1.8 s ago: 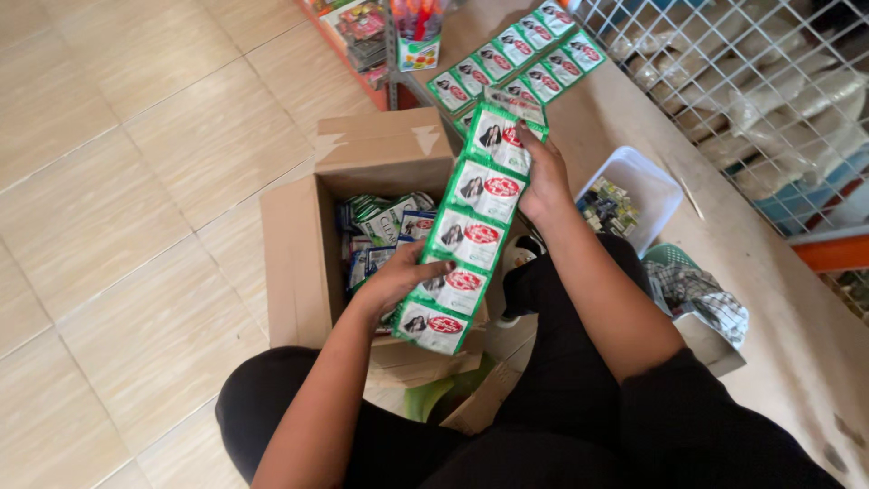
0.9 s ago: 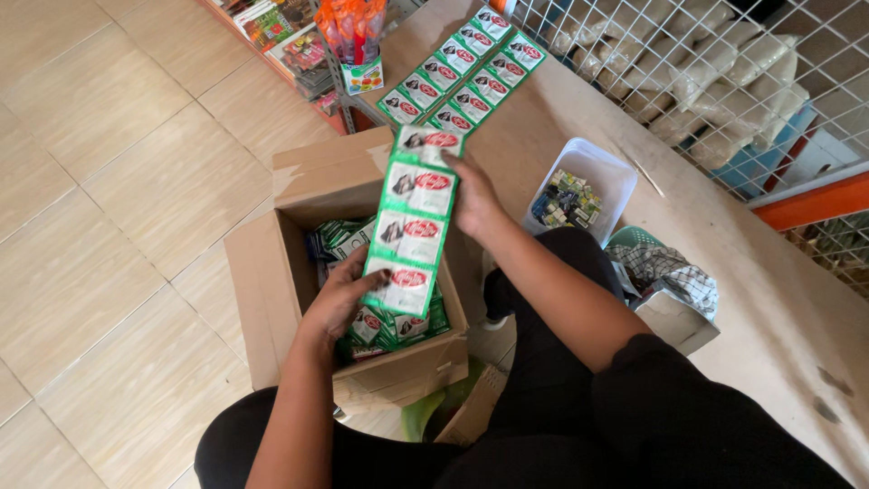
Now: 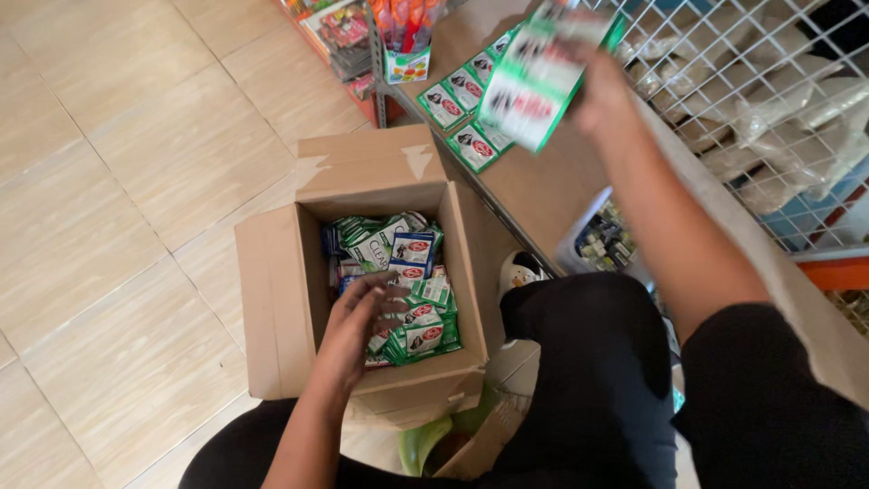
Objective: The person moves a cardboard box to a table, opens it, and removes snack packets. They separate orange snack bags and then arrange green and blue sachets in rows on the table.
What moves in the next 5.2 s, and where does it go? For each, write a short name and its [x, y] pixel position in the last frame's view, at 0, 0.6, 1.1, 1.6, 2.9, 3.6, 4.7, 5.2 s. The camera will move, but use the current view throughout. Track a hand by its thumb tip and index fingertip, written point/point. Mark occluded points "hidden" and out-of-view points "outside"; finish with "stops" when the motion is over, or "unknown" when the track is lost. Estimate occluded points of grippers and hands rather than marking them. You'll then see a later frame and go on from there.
green Lifebuoy sachet strip: [546, 68] [486, 76] [499, 70] [509, 61] stops
green Lifebuoy sachet strip: hidden hidden hidden hidden [404, 274] [387, 251] [406, 254] [406, 254]
left hand: [379, 290]/[393, 277] [374, 314]/[388, 304] [373, 312]/[388, 303] [367, 290]/[378, 281] [402, 267]/[394, 248] [349, 240]/[358, 228] [397, 260]/[395, 233] [397, 246]/[403, 236]
right hand: [565, 46]/[559, 34] [495, 81]/[517, 60] [493, 90]/[508, 69] [474, 87]/[480, 75] [417, 279]/[407, 265] [431, 261]/[425, 251] [432, 249]/[424, 241] [424, 232]/[433, 206]

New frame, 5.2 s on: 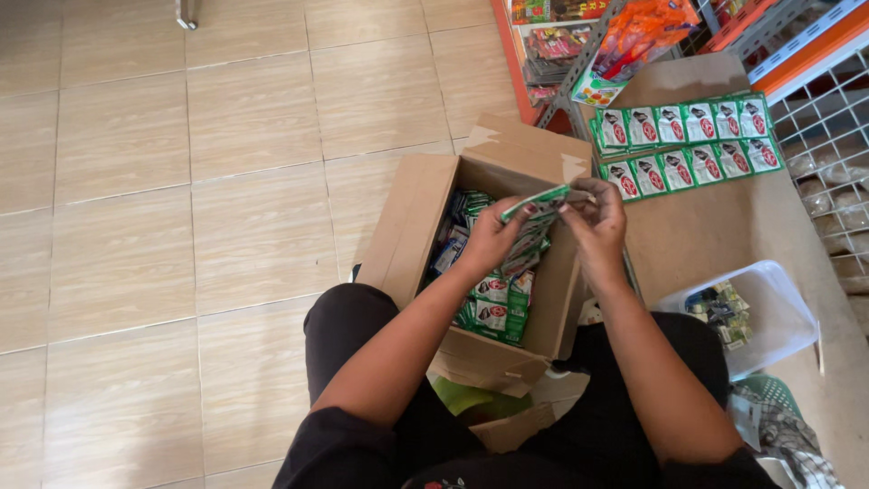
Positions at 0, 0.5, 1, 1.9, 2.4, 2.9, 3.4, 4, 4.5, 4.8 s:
green Lifebuoy sachet strip: [535, 220] [509, 233] [556, 209] [679, 179] [693, 150] [683, 143] [691, 143] [684, 139] [673, 137] [673, 137]
left hand: [530, 211]/[536, 206] [482, 188]/[518, 180] [531, 219]/[535, 213] [475, 201]/[482, 196] [480, 214]/[487, 216] [479, 220]/[487, 223] [480, 226]/[487, 228] [480, 226]/[487, 229] [488, 222]/[495, 224] [497, 228]/[503, 229]
right hand: [561, 206]/[580, 187] [512, 226]/[528, 182] [594, 187]/[579, 182] [716, 137]/[703, 137] [682, 151]/[691, 144] [646, 150]/[701, 154] [645, 151]/[692, 139] [613, 152]/[644, 135] [640, 137]/[671, 121] [702, 235]/[718, 219]

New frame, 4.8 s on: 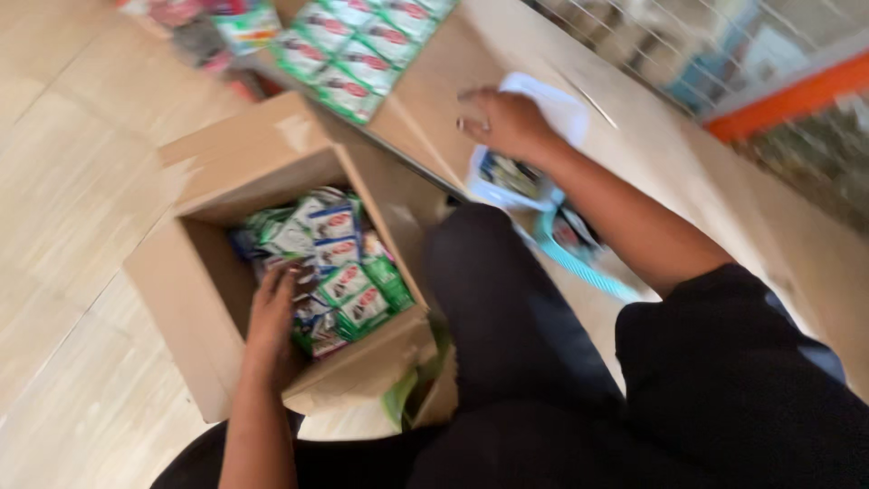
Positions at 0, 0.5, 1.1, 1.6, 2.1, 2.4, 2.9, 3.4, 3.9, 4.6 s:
teal basket with cloth and carton: [587, 244] [587, 244] [611, 238] [684, 246] stops
clear plastic tub of small packets: [527, 143] [527, 143] [527, 143] [527, 143] [510, 143] [525, 158] [602, 196] stops
left hand: [287, 269]/[298, 258] [299, 258]/[309, 250] [324, 281]/[310, 268] [325, 299]/[311, 286] [349, 307]/[332, 298] [346, 307]/[324, 297] [347, 302]/[329, 292] [341, 315]/[318, 295] [231, 294]/[204, 297] [290, 306]/[264, 303]
right hand: [460, 128]/[462, 100] [513, 206]/[510, 192] [563, 268]/[568, 244] [639, 263]/[648, 245] [490, 215]/[497, 188] [518, 208]/[529, 205] [577, 241]/[588, 239] [499, 189]/[505, 173] [276, 235]/[262, 211] [252, 222]/[249, 219]

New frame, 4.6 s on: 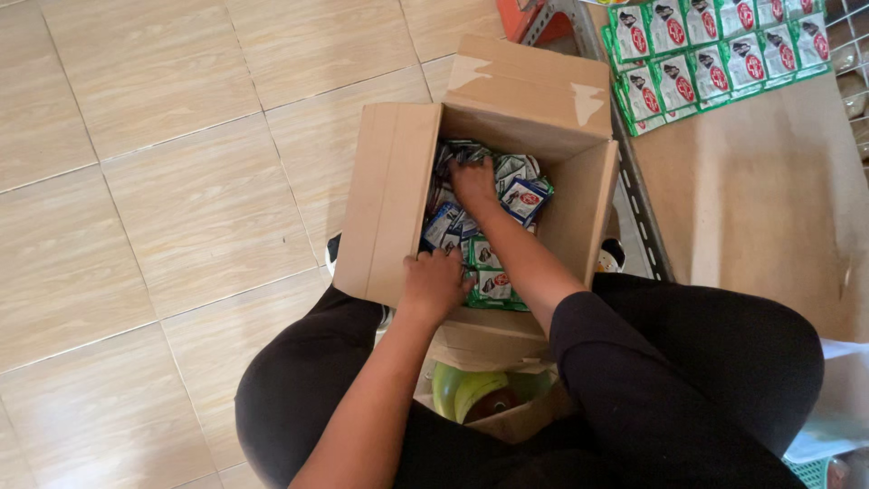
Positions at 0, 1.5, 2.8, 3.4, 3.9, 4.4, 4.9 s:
blue Lifebuoy sachet strip: [521, 200] [540, 197] [554, 221] [516, 212] [628, 181] outside [760, 130]
left hand: [474, 280]/[452, 259] [546, 224]/[552, 225] [554, 243]/[527, 234] [514, 207]/[523, 193] [527, 213]/[545, 208] [525, 217]/[532, 209] [526, 214]/[533, 209]
right hand: [457, 171]/[456, 167] [633, 227]/[639, 188] [594, 248]/[598, 238] [545, 297]/[560, 269] [728, 178]/[712, 157] outside [704, 150]/[699, 151]

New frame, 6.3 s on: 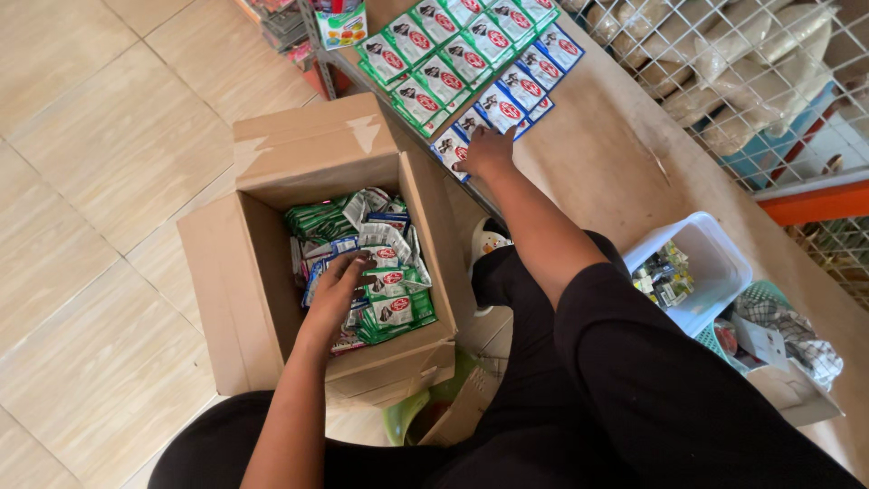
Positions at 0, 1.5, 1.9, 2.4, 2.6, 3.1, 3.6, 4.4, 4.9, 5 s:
white-green Clear sachet strip: [375, 220] [375, 220] [364, 215] [353, 260] [352, 259] [346, 264] [357, 246] [378, 244] [370, 250] [367, 252]
left hand: [358, 262]/[367, 255] [365, 317]/[343, 311] [363, 362]/[345, 329] [366, 299]/[335, 254] [358, 277]/[342, 250] [317, 254]/[333, 248] [309, 245]/[314, 226] [369, 304]/[358, 243] [369, 277]/[338, 227] [378, 283]/[330, 227]
right hand: [454, 171]/[482, 128] [455, 151]/[466, 126] [381, 240]/[375, 228] [377, 253]/[370, 248] [366, 255]/[352, 243] [374, 246]/[357, 227] [374, 223]/[367, 226] [392, 203]/[395, 217] [376, 232]/[371, 234] [372, 241]/[370, 239]

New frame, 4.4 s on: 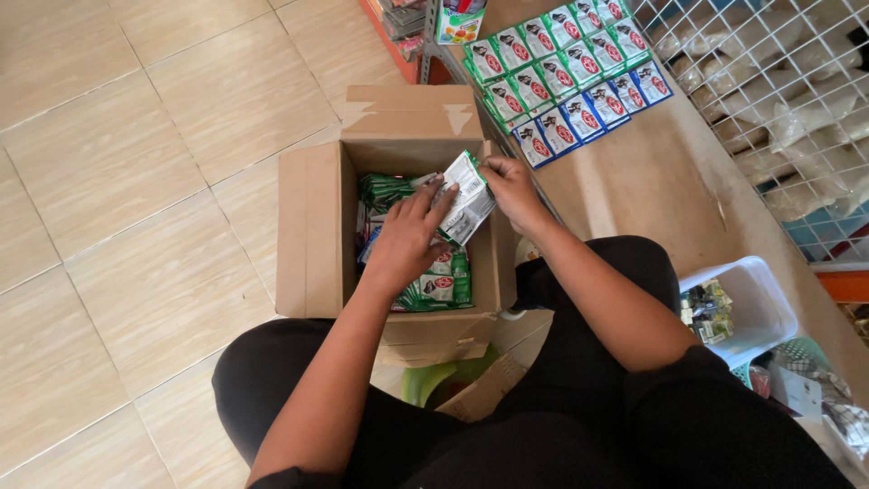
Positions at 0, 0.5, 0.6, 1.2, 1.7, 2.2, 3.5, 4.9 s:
white-green Clear sachet strip: [462, 198] [453, 202] [452, 202] [453, 196] [455, 228] [442, 201] [494, 210] [776, 78]
left hand: [444, 248]/[454, 186] [448, 225]/[436, 171] [456, 231]/[430, 168] [417, 209]/[414, 176] [396, 202]/[395, 209] [406, 192]/[439, 180] [433, 183]/[423, 181] [426, 198]/[423, 197]
right hand: [478, 169]/[477, 183] [460, 190]/[453, 192] [455, 197]/[452, 195] [453, 178]/[458, 172] [455, 213]/[457, 203] [469, 183]/[457, 169] [512, 169]/[517, 148] [772, 87]/[756, 91]

